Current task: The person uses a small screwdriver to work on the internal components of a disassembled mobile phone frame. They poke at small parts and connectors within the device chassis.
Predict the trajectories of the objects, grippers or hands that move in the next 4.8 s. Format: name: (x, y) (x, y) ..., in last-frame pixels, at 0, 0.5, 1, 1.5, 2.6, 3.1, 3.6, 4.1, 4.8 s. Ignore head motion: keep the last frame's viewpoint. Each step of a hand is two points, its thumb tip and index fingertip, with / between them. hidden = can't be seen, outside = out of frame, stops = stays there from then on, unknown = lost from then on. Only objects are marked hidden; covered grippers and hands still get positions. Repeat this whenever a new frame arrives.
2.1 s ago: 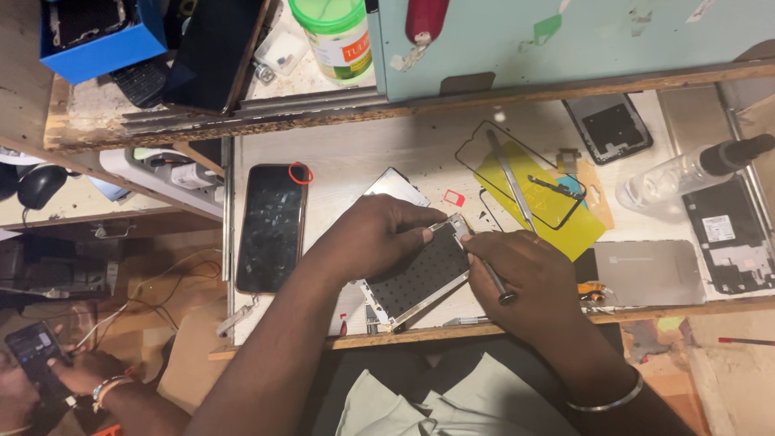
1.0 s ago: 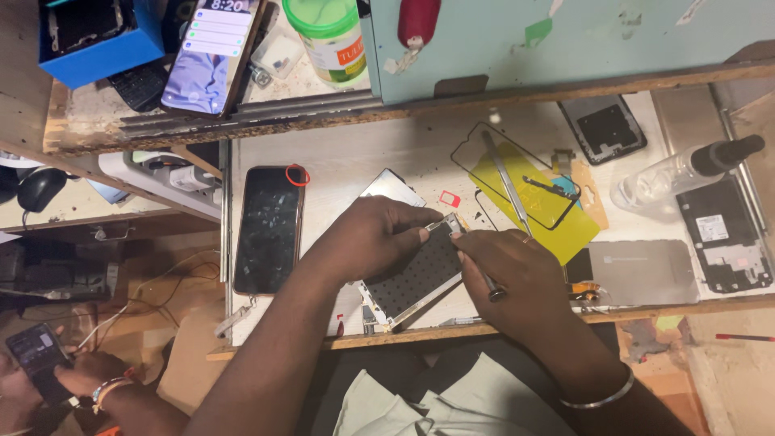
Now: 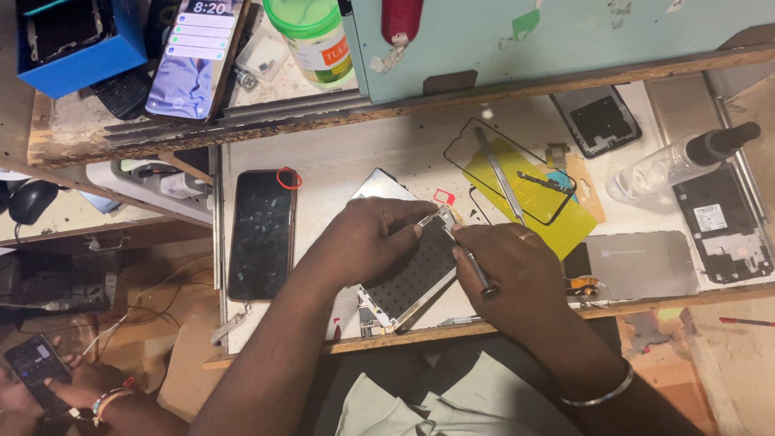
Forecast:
right hand: (457, 253)/(456, 234) (457, 254)/(456, 230) (464, 264)/(457, 240) (462, 259)/(453, 234) (467, 271)/(461, 246) (458, 261)/(452, 236) (462, 263)/(456, 237) (463, 263)/(456, 238) (467, 267)/(460, 242)

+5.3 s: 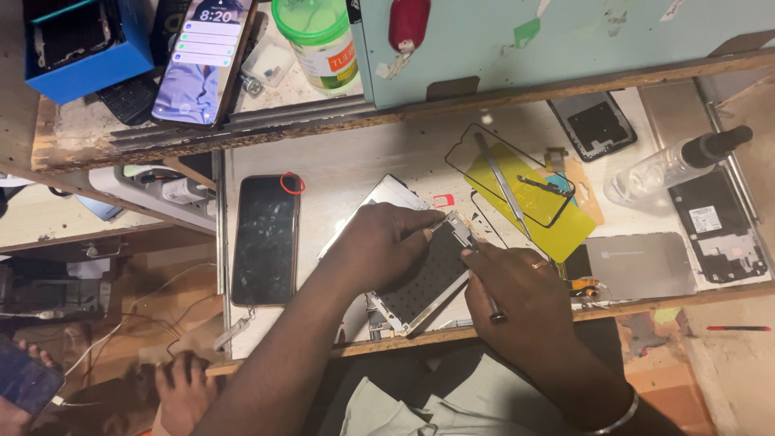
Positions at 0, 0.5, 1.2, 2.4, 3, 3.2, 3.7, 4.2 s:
right hand: (475, 281)/(467, 254) (464, 268)/(464, 244) (468, 270)/(466, 245) (472, 272)/(465, 245) (468, 266)/(462, 239) (469, 270)/(461, 244) stops

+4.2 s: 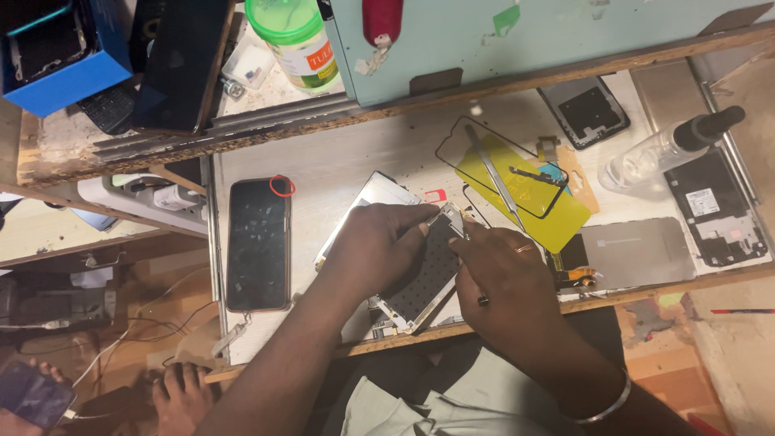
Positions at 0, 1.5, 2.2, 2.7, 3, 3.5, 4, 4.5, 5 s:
white phone frame with black dotted panel: (425, 269) (425, 267) (426, 266) (428, 267) (428, 266) (424, 265) (426, 281) stops
small screwdriver: (472, 276) (487, 285) (477, 280) (475, 280) (474, 281) (474, 276) (465, 279) (455, 281) (451, 284)
left hand: (421, 232)/(432, 209) (420, 231)/(433, 208) (423, 229)/(432, 207) (423, 229)/(433, 208) (425, 228)/(435, 208) (432, 238)/(431, 189) (420, 223)/(409, 204) stops
right hand: (464, 270)/(455, 243) (478, 271)/(471, 247) (468, 268)/(461, 243) (465, 272)/(460, 244) (466, 272)/(464, 246) (462, 265)/(457, 239) (450, 270)/(452, 240) (440, 271)/(438, 236) (437, 274)/(433, 236)

